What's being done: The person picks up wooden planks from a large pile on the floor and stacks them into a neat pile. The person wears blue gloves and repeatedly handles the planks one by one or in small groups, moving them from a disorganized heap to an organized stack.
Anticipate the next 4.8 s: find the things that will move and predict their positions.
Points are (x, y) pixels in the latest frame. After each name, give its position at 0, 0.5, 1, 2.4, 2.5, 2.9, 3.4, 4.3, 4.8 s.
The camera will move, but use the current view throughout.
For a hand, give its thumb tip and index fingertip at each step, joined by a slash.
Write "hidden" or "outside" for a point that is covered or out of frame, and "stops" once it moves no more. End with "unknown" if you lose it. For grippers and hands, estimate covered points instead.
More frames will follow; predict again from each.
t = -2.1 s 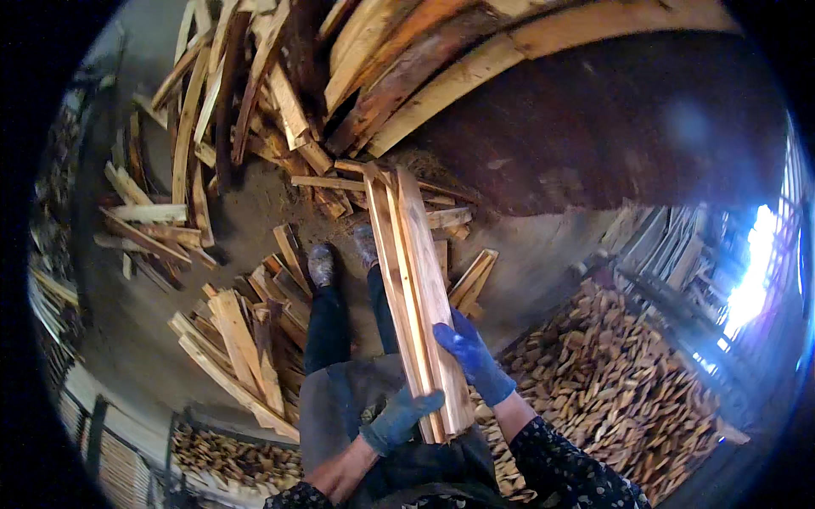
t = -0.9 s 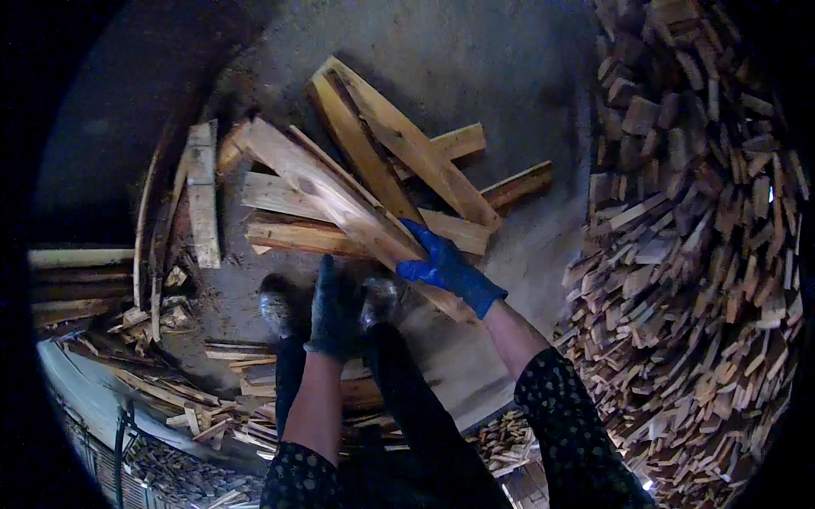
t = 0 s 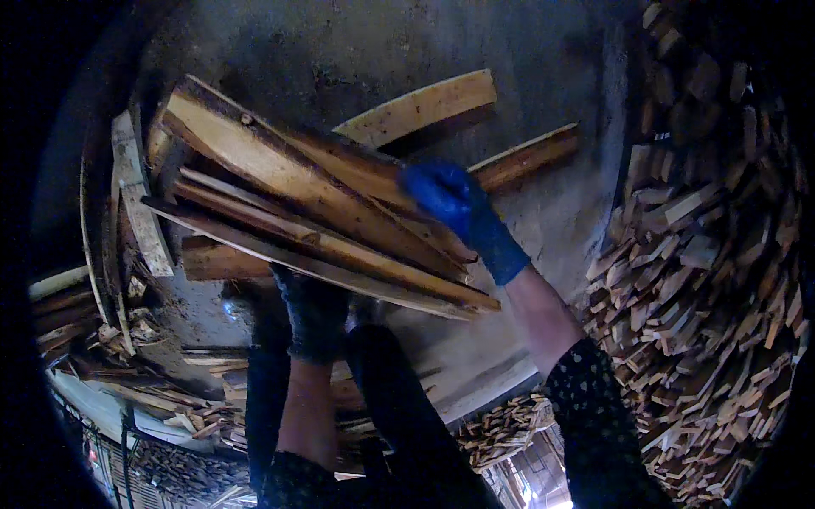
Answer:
bundle of wooden planks: (325, 255) (295, 236) (303, 285) hidden hidden hidden hidden hidden hidden
tan plank with dark bark edge: (306, 178) (289, 207) (290, 285) hidden hidden hidden hidden hidden hidden
wide tan plank: (346, 165) (323, 191) (340, 275) hidden hidden hidden hidden hidden hidden
left hand: (271, 262)/(313, 234) (279, 259)/(305, 240) (254, 304)/(291, 271) unknown
right hand: (414, 187)/(406, 178) (362, 219)/(365, 186) (359, 318)/(363, 249) unknown

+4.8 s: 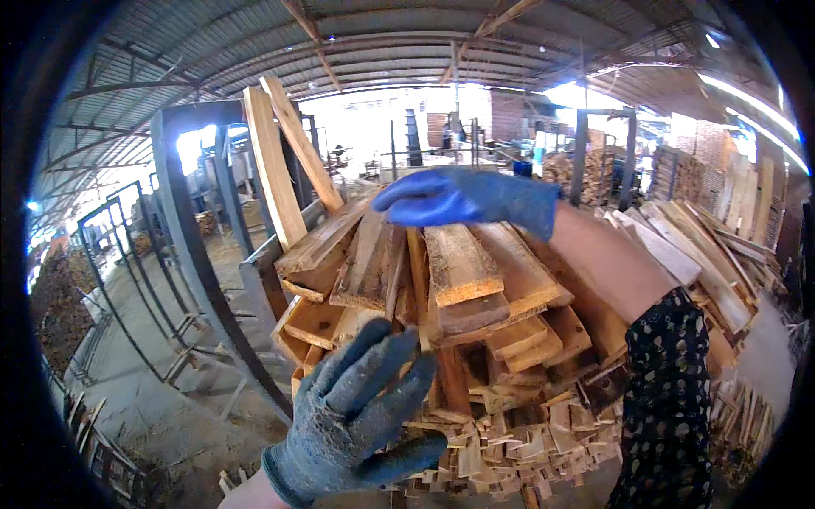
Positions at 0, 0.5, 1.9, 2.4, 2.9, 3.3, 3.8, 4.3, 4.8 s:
bundle of wooden planks: (414, 255) (384, 244) hidden hidden hidden hidden hidden hidden hidden
left hand: (435, 443)/(426, 367) (418, 355)/(434, 340) outside unknown
right hand: (406, 225)/(379, 211) (454, 304)/(439, 276) unknown

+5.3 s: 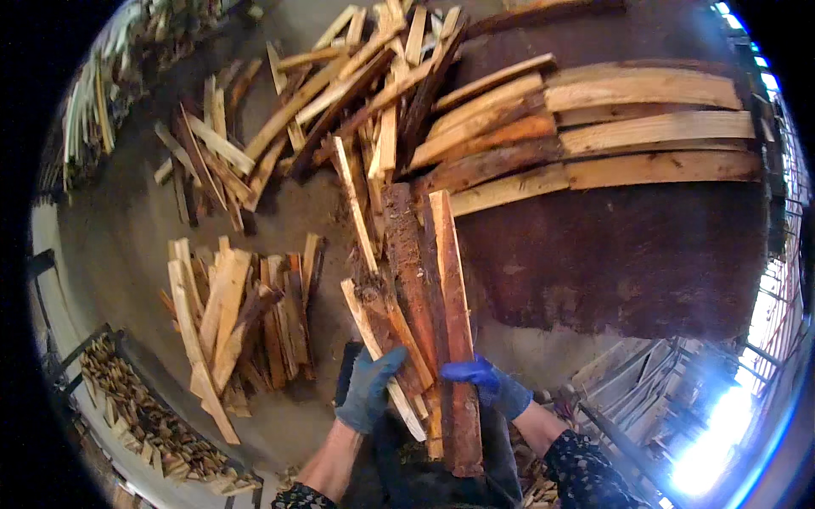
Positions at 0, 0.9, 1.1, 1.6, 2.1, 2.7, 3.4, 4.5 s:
short pale plank: (382, 360) (470, 109) (437, 133) (339, 221) (239, 264) (196, 296) (228, 352) (220, 348)
reddish bark-edged plank: (457, 331) (537, 165) (546, 169) (483, 227) (397, 255) (375, 268) (359, 271) (410, 238)
dark bark-covered slab: (415, 305) (504, 145) (509, 154) (443, 227) (358, 264) (337, 277) (327, 286) (336, 252)
left hand: (401, 352)/(401, 337) (444, 79)/(470, 96) (382, 102)/(445, 109) (311, 199)/(326, 200) (241, 262)/(237, 245) (197, 281)/(212, 252) (229, 353)/(221, 342) (361, 269)/(372, 257)
right hand: (457, 370)/(440, 369) (544, 181)/(520, 181) (540, 198)/(522, 191) (501, 265)/(484, 259) (416, 279)/(405, 284) (380, 300)/(375, 290) (364, 297)/(361, 286) (409, 263)/(398, 257)

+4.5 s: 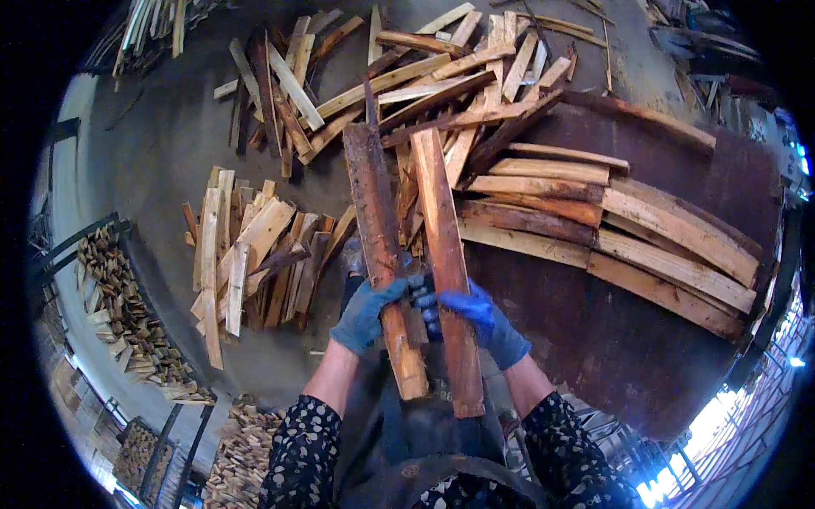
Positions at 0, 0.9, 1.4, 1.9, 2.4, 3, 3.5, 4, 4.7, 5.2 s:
reddish bark-edged plank: (450, 272) (273, 284) hidden hidden hidden hidden hidden hidden hidden hidden
dark bark-covered slab: (385, 261) (252, 257) hidden hidden hidden hidden hidden hidden hidden hidden
wide pale plank: hidden hidden hidden hidden (765, 316) (780, 344) (735, 344) (669, 285) (237, 275) hidden
long narrow plank: hidden hidden hidden hidden (768, 289) (764, 296) (721, 283) (593, 196) (169, 255) (463, 164)
left hand: (401, 284)/(411, 273) (274, 285)/(276, 275) (239, 294)/(223, 283) (355, 254)/(358, 248) (690, 243)/(680, 238) (743, 305)/(734, 288) (622, 353)/(619, 320) (469, 338)/(481, 301) (221, 383)/(218, 365) (369, 351)/(375, 323)
right hand: (443, 295)/(433, 280) (377, 308)/(374, 285) (451, 315)/(457, 300) (660, 264)/(677, 246) (739, 347)/(734, 318) (766, 356)/(769, 327) (654, 415)/(655, 375) (588, 405)/(579, 359) (264, 389)/(257, 356) (350, 311)/(343, 280)

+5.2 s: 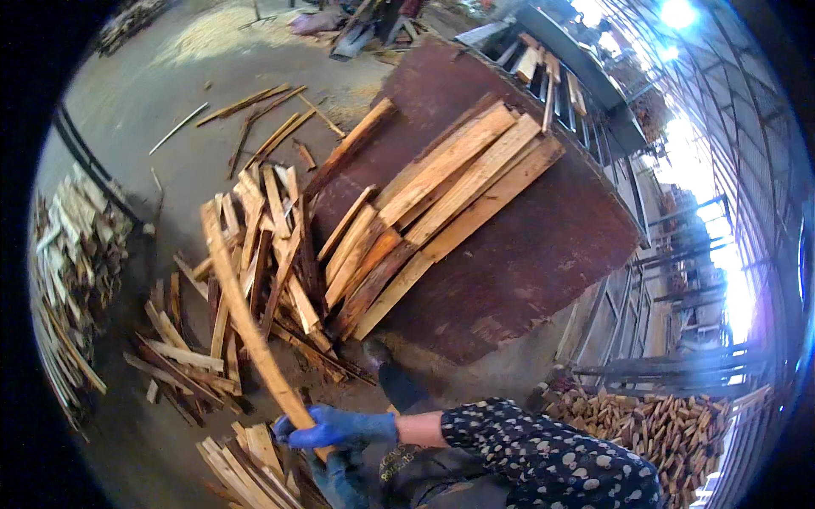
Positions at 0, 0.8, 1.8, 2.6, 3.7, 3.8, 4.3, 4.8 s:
long narrow plank: (252, 333) (372, 71) hidden hidden hidden hidden hidden hidden
bunch of light sawn planks: (458, 172) (458, 172) (453, 205) (469, 287) (475, 312) (469, 309) (388, 378) (338, 457)
pale sawn plank: hidden hidden (516, 147) (487, 181) (499, 234) (518, 257) (497, 341) (337, 444)
long brown-edged plank: (494, 197) (494, 197) (494, 197) (494, 197) (506, 247) (513, 270) (491, 351) (344, 434)
left hand: (328, 453)/(320, 438) (368, 384)/(373, 379) (428, 212)/(463, 210) (449, 273)/(478, 268) (436, 292)/(476, 273) (434, 297)/(471, 279) (401, 388)/(392, 381) (342, 484)/(339, 470)
right hand: (292, 442)/(282, 432) (368, 140)/(362, 132) (512, 194)/(508, 173) (501, 184)/(486, 167) (558, 238)/(548, 221) (570, 273)/(567, 266) (553, 393)/(539, 395) (394, 478)/(391, 471)

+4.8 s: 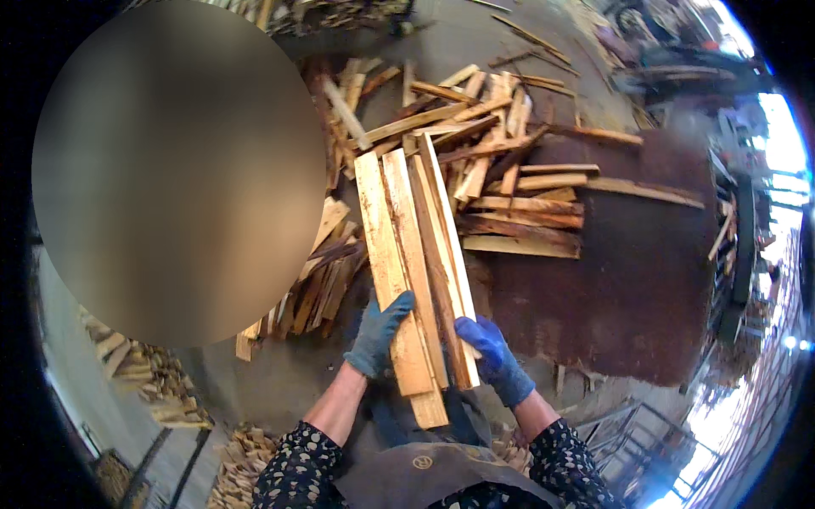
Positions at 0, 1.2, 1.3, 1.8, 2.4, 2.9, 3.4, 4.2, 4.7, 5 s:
bunch of light sawn planks: (401, 282) (198, 335) (172, 344) (146, 334) (123, 323) (123, 323) (123, 323) (123, 323) (123, 323) hidden
pale sawn plank: (452, 261) (246, 319) (212, 329) (134, 363) (87, 377) hidden hidden hidden hidden hidden
long brown-edged plank: (438, 270) (179, 369) (158, 378) (105, 399) (132, 484) hidden hidden hidden hidden hidden
left hand: (405, 294)/(403, 287) (172, 383)/(177, 372) (147, 383)/(151, 375) (144, 382)/(144, 365) (148, 474)/(141, 458) unknown
right hand: (459, 328)/(450, 325) (267, 405)/(277, 397) (228, 416)/(245, 399) (166, 435)/(173, 406) (123, 381)/(106, 353) outside unknown

